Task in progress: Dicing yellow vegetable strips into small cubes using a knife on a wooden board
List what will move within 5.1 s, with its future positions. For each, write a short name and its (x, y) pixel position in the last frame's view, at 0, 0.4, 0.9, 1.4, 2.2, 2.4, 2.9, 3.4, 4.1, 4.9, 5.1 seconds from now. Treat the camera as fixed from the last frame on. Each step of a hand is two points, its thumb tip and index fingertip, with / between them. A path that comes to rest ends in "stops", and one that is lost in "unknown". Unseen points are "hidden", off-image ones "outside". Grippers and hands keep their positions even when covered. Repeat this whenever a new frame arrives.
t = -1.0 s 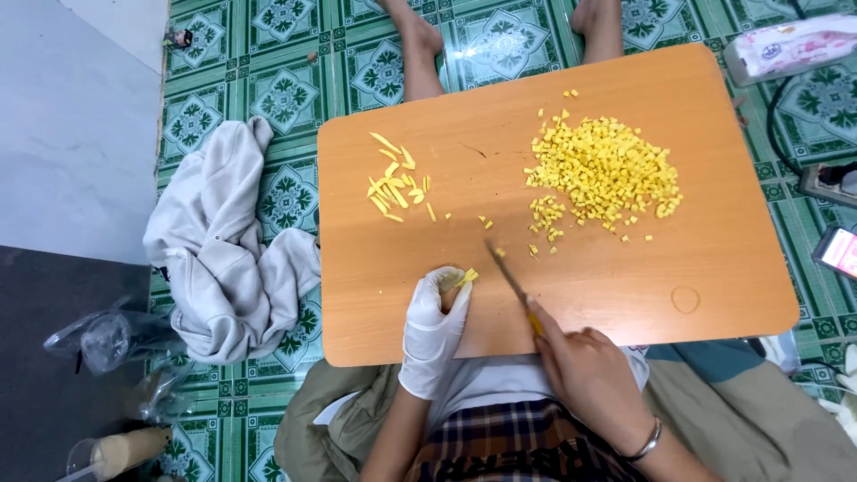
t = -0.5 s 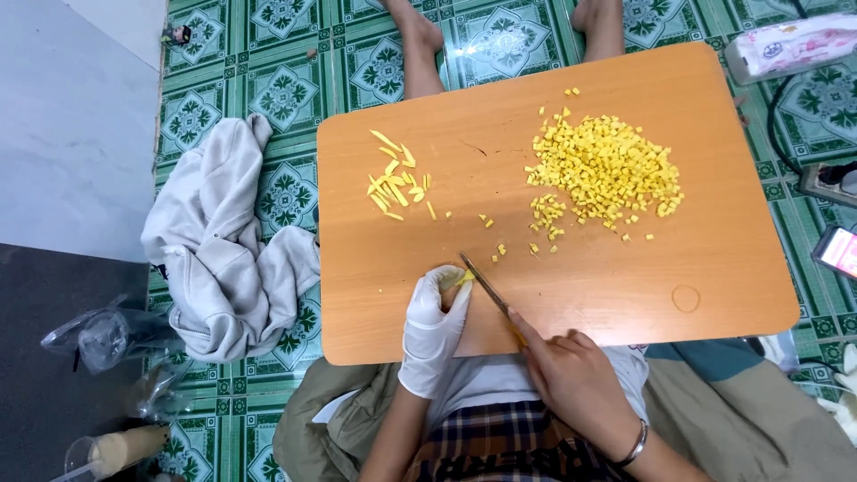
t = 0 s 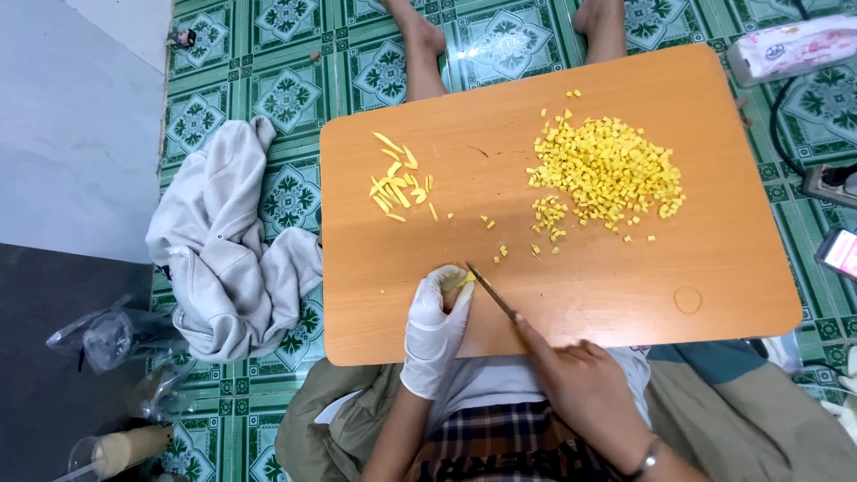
yellow-handled knife: (509, 312) (506, 310) (504, 310) (495, 301) (501, 310) (501, 309) (503, 299) (513, 293) (501, 301) (496, 305) (495, 307)
right hand: (538, 368)/(524, 314) (532, 366)/(520, 314) (531, 363)/(516, 313) (526, 354)/(506, 302) (525, 359)/(514, 310) (529, 361)/(515, 309) (532, 350)/(515, 299) (534, 343)/(528, 298) (522, 345)/(514, 303) (520, 354)/(507, 307) (524, 354)/(505, 305)

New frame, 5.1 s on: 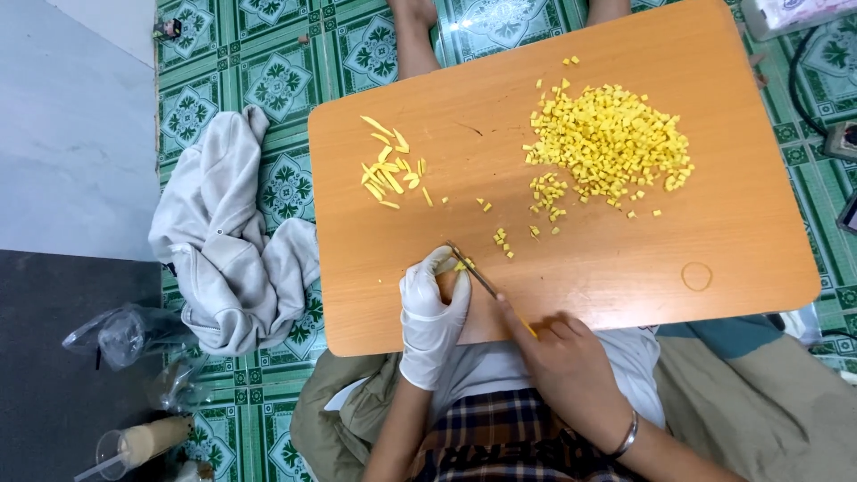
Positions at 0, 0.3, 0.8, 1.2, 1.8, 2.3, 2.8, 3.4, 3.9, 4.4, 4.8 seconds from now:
yellow-handled knife: (494, 293) (493, 293) (500, 291) (495, 295) (492, 294) (516, 280) (508, 286) (522, 278) (497, 295) stops
right hand: (526, 340)/(504, 291) (527, 343)/(504, 292) (528, 345)/(514, 293) (523, 345)/(509, 295) (520, 340)/(503, 297) (535, 330)/(528, 284) (535, 333)/(522, 288) (544, 330)/(544, 281) (525, 337)/(513, 296) (527, 339)/(513, 298) (530, 343)/(510, 297)

